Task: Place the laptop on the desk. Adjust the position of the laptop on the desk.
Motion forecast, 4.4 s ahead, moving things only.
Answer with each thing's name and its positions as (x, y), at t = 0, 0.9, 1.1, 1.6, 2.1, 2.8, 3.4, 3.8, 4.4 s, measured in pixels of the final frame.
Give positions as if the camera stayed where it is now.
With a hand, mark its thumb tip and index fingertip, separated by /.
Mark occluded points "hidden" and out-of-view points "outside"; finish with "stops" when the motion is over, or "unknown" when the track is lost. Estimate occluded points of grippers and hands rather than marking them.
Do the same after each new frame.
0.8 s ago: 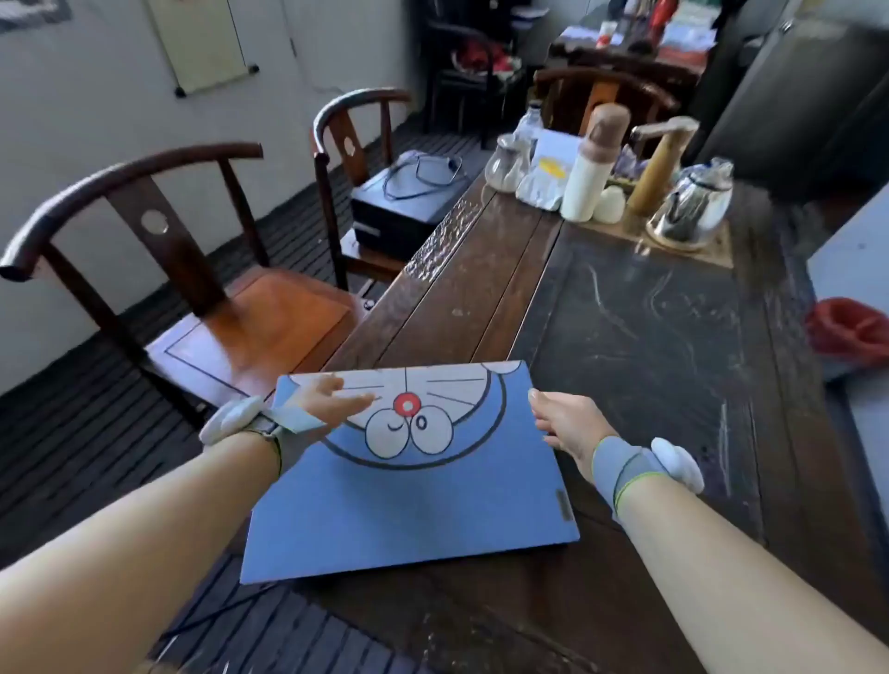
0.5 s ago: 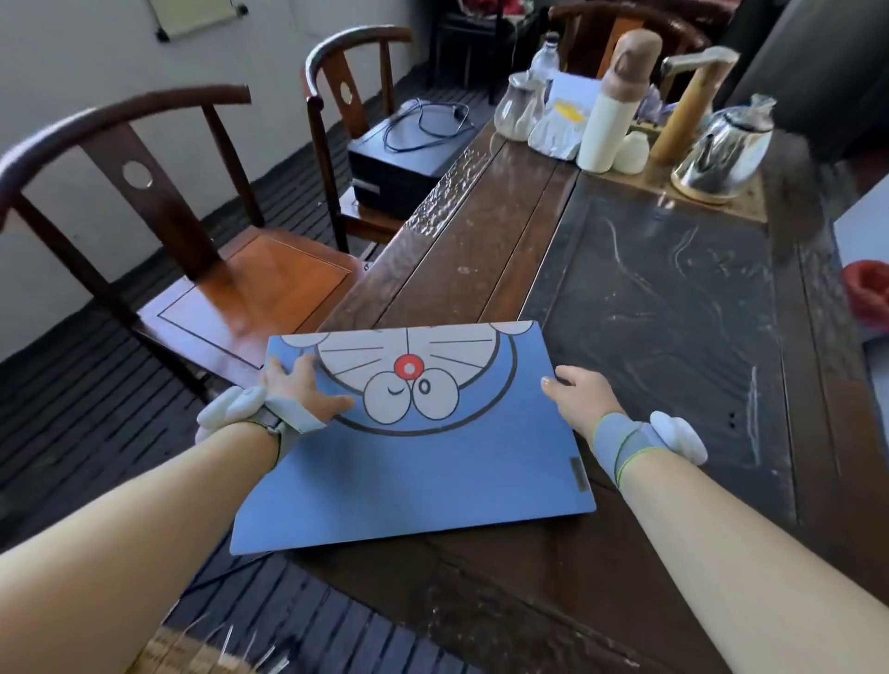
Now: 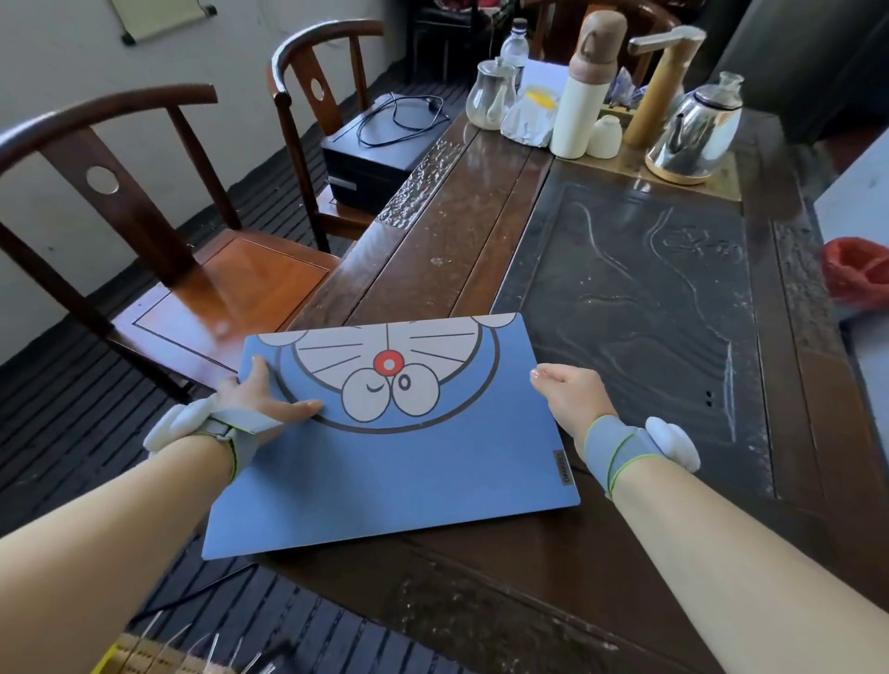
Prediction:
blue laptop with Doraemon lid: (393, 432) (617, 498) (624, 510) (631, 527) (637, 527) (631, 524) (634, 526) stops
left hand: (323, 399)/(267, 376) (544, 435)/(493, 361) (548, 445)/(496, 367) (555, 460)/(500, 380) outside/(663, 540) (631, 646)/(668, 552) (633, 654)/(670, 557) (637, 664)/(654, 564) (657, 654)/(684, 555)
right hand: (538, 374)/(547, 376) (826, 520)/(809, 528) (838, 537)/(828, 549) (857, 558)/(845, 573) (886, 574)/(852, 581) (876, 591)/(850, 593) (879, 646)/(884, 647) (856, 645)/(861, 634) (877, 656)/(853, 629)

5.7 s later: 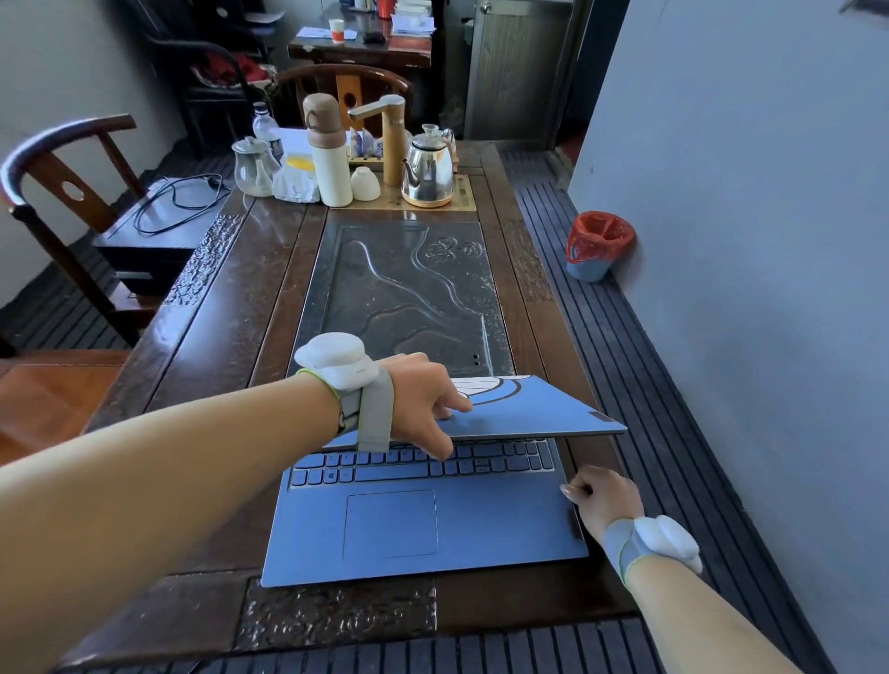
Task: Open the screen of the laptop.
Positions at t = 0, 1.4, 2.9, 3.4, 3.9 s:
blue laptop with Doraemon lid: (433, 472) (427, 423) (424, 407) stops
left hand: (448, 443)/(475, 402) (446, 299)/(444, 292) (442, 246)/(412, 251) (441, 250)/(412, 256) (432, 258)/(408, 258)
right hand: (567, 484)/(580, 501) (580, 481)/(561, 470) (582, 484)/(562, 474) (583, 482)/(558, 467) (572, 461)/(548, 452)

